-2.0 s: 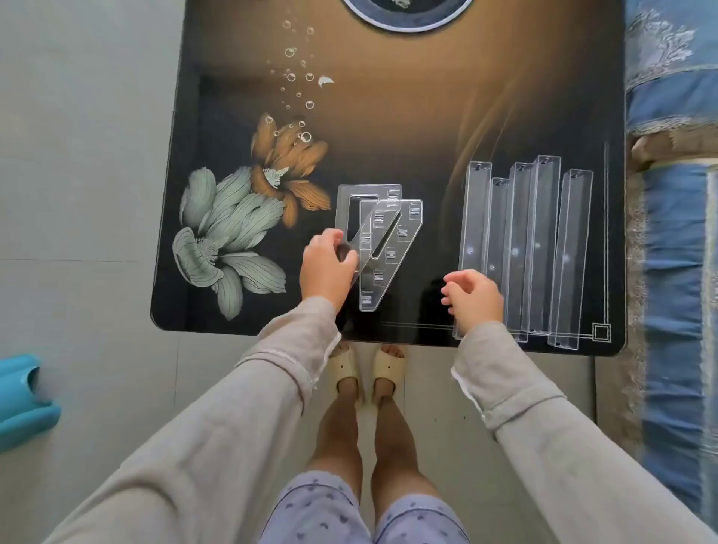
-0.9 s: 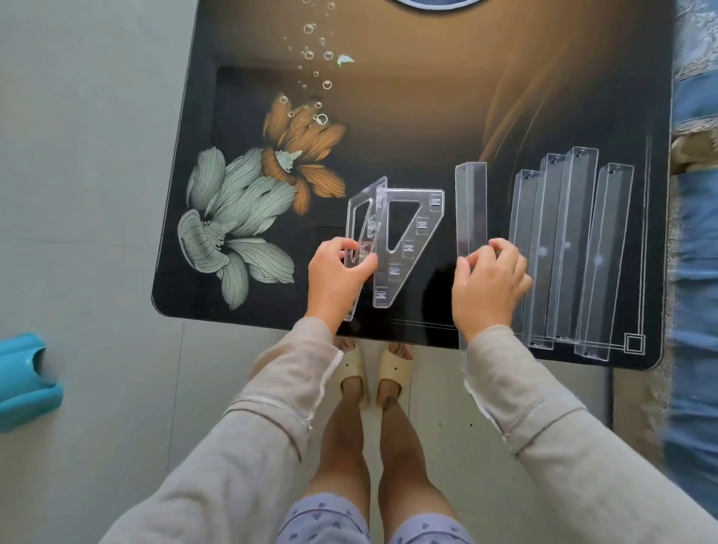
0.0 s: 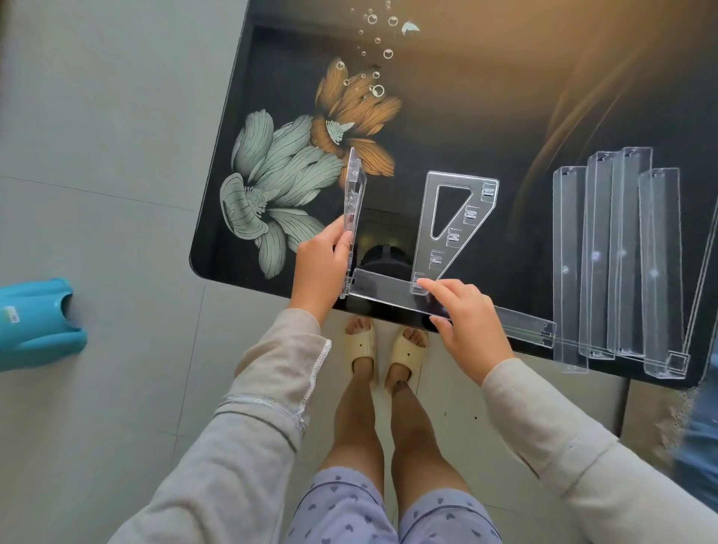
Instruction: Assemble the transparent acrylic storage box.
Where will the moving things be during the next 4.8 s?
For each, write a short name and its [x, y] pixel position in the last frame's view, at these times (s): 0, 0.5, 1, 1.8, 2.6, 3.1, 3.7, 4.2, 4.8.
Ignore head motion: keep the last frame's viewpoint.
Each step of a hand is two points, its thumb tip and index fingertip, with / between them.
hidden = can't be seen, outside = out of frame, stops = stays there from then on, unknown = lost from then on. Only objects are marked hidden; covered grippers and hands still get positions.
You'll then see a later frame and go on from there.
clear triangular acrylic side panel: [352, 215] [361, 219] [347, 221] [352, 217] [354, 216] [334, 213] [331, 198] [348, 207] [348, 207]
clear triangular acrylic side panel: [451, 222] [451, 222] [451, 222] [451, 222] [451, 222] [450, 204] [487, 202] [571, 251] [558, 261]
long clear acrylic shelf: [451, 307] [443, 308] [443, 312] [442, 310] [433, 313] [422, 309] [414, 292] stops
left hand: [347, 229]/[350, 211] [345, 231]/[346, 219] [335, 233]/[340, 230] [347, 253]/[348, 254] [341, 280]/[336, 288] [323, 279]/[320, 285] [319, 262]/[318, 269] [412, 297]/[410, 280] [468, 313]/[480, 285]
right hand: [430, 313]/[421, 276] [417, 312]/[407, 276] [416, 314]/[405, 278] [422, 315]/[407, 277] [455, 249]/[475, 247] [458, 209]/[493, 203] [494, 219]/[505, 202] [560, 264]/[582, 261] [555, 268]/[572, 231]

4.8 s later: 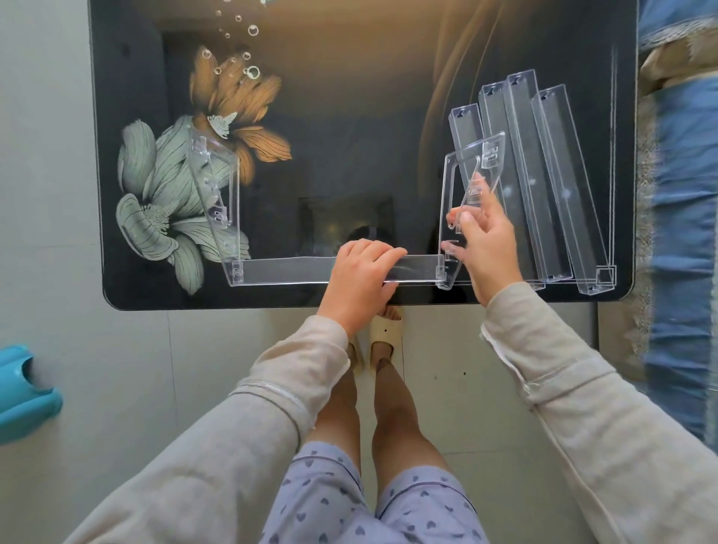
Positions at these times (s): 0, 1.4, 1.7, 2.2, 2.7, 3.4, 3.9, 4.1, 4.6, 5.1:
clear triangular acrylic side panel: [468, 204] [448, 204] [449, 203] [447, 201] [462, 194] stops
long clear acrylic shelf: [477, 204] [477, 204] [477, 204] [477, 204] [477, 204] [501, 186] [349, 244] stops
left hand: [394, 278]/[400, 247] [383, 288]/[390, 256] [381, 283]/[389, 255] [385, 280]/[393, 252] [405, 282]/[412, 247] [245, 250]/[236, 231] [239, 266]/[240, 248] [236, 267]/[240, 246] [233, 263]/[239, 244] [233, 248]/[246, 259]
right hand: [462, 212]/[470, 171] [441, 212]/[449, 173] [441, 211]/[449, 174] [435, 214]/[446, 177] [497, 221]/[496, 212] [491, 199]/[488, 202] [353, 265]/[350, 260] [354, 265]/[336, 231] [349, 258]/[333, 227] [347, 254]/[336, 227]

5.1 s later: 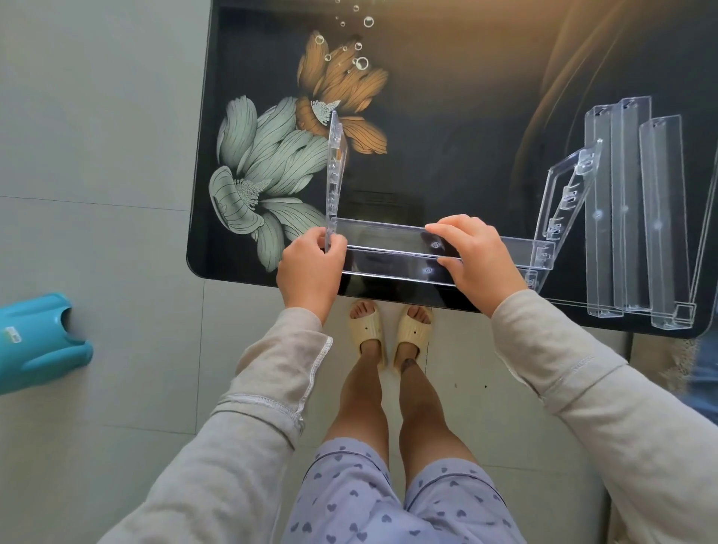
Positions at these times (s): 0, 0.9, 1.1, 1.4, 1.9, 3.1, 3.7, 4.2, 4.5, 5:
clear triangular acrylic side panel: [334, 183] [350, 179] [351, 180] [351, 178] [368, 185] [358, 185] [363, 179] [371, 175] stops
clear triangular acrylic side panel: [563, 210] [565, 210] [565, 210] [567, 210] [591, 211] stops
long clear acrylic shelf: [440, 243] [436, 244] [436, 245] [435, 245] [454, 249] stops
long clear acrylic shelf: [600, 213] [600, 213] [600, 213] [600, 213] [604, 212] [471, 222] [469, 218] [461, 219] stops
left hand: [330, 234]/[337, 246] [336, 221]/[331, 237] [335, 221]/[329, 236] [336, 221]/[328, 234] [351, 224]/[343, 241] [346, 226]/[349, 198] [358, 198]/[354, 211] [354, 196]/[350, 216] [355, 196]/[347, 213] [354, 196]/[345, 206]
right hand: [437, 256]/[428, 227] [553, 258]/[546, 255] [550, 256]/[544, 255] [550, 255]/[540, 260] [599, 224]/[607, 220] [481, 240]/[481, 246] [478, 236]/[480, 242] [599, 239]/[610, 224] [589, 234]/[583, 228] [589, 237]/[583, 236]

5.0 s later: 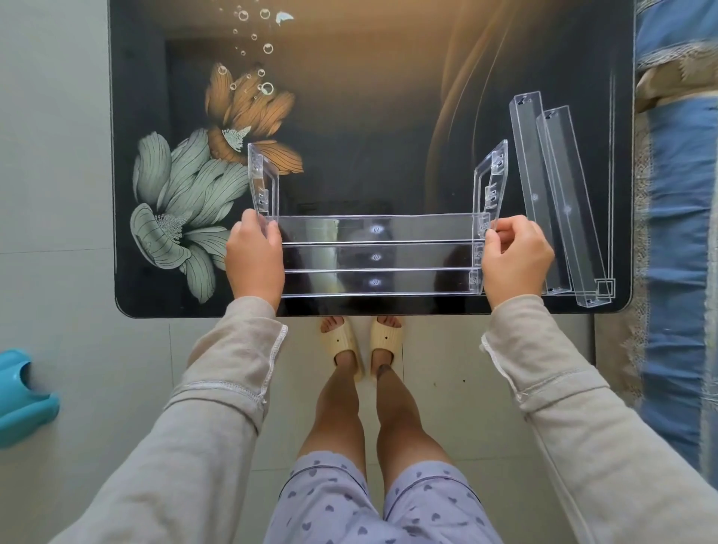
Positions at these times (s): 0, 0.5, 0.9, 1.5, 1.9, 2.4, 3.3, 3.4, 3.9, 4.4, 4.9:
long clear acrylic shelf: [535, 193] [536, 192] [546, 181] [400, 193] [386, 196] [383, 197] [387, 195] [387, 195] [386, 196] [385, 200] [381, 200]
left hand: [267, 218]/[263, 229] [268, 219]/[264, 228] [269, 220]/[263, 227] [245, 203]/[257, 190] [238, 198]/[256, 190] [246, 191]/[264, 221] [248, 187]/[260, 224] [248, 187]/[264, 222] [249, 190]/[269, 210] [265, 184]/[267, 199] [266, 180]/[272, 199]
right hand: [496, 230]/[493, 229] [535, 217]/[548, 204] [546, 198]/[540, 198] [416, 205]/[417, 209] [403, 211]/[402, 212] [402, 211]/[400, 213] [401, 214]/[401, 212] [401, 213]/[401, 212] [403, 209]/[401, 213] [401, 216]/[402, 218] [502, 208]/[509, 194]

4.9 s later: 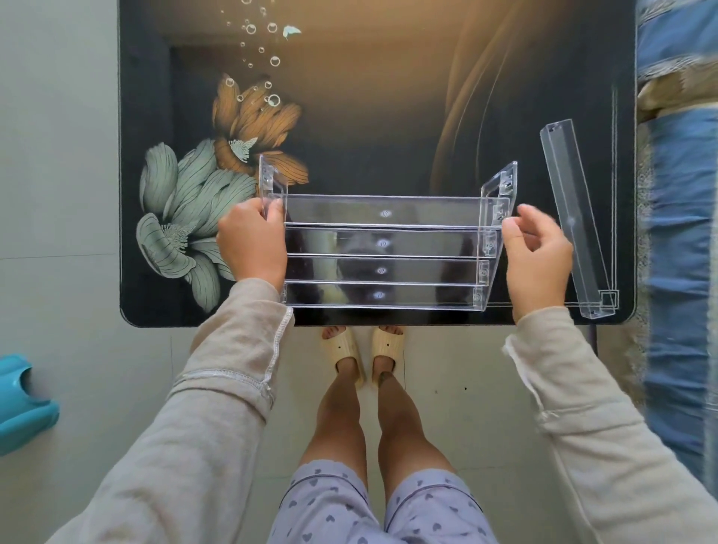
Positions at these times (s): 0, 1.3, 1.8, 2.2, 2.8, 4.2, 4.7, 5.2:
clear triangular acrylic side panel: [273, 209] [271, 211] [272, 211] [273, 211] [274, 212] [283, 230] stops
clear triangular acrylic side panel: [494, 227] [497, 216] [498, 217] [498, 218] [505, 215] stops
long clear acrylic shelf: [576, 219] [576, 219] [576, 219] [576, 219] [576, 215] [400, 182] stops
left hand: [273, 192]/[278, 211] [260, 201]/[270, 225] [261, 201]/[269, 222] [263, 202]/[272, 223] [269, 205]/[277, 227] [263, 198]/[265, 175] [263, 189]/[291, 199] [277, 165]/[276, 178]
right hand: [507, 221]/[514, 207] [511, 196]/[507, 200] [509, 197]/[515, 189] [507, 201]/[510, 193] [558, 210]/[597, 194] [401, 196]/[387, 155] [401, 194]/[385, 158] [407, 197]/[392, 159]

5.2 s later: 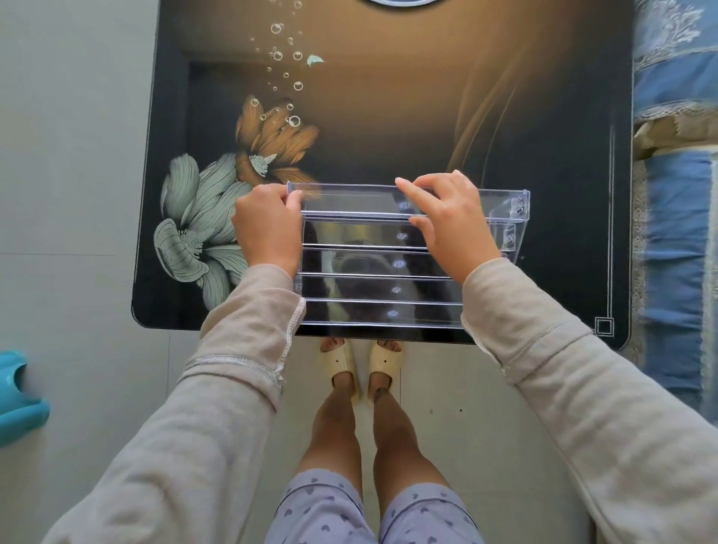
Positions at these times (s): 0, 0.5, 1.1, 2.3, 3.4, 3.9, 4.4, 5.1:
clear triangular acrylic side panel: [509, 239] [509, 239] [506, 246] [504, 251] [501, 258] [501, 258] hidden hidden
long clear acrylic shelf: [407, 203] [405, 201] [402, 203] [402, 206] [422, 173] [422, 173] [422, 173] hidden
left hand: [297, 182]/[294, 194] [295, 182]/[296, 200] [294, 183]/[292, 196] [292, 194]/[300, 202] [235, 508]/[244, 516] outside outside outside
right hand: [416, 218]/[404, 183] [415, 212]/[402, 173] [526, 211]/[513, 203] [533, 206]/[525, 199] [438, 409]/[423, 405] [229, 425]/[227, 427] [158, 402]/[162, 403] outside

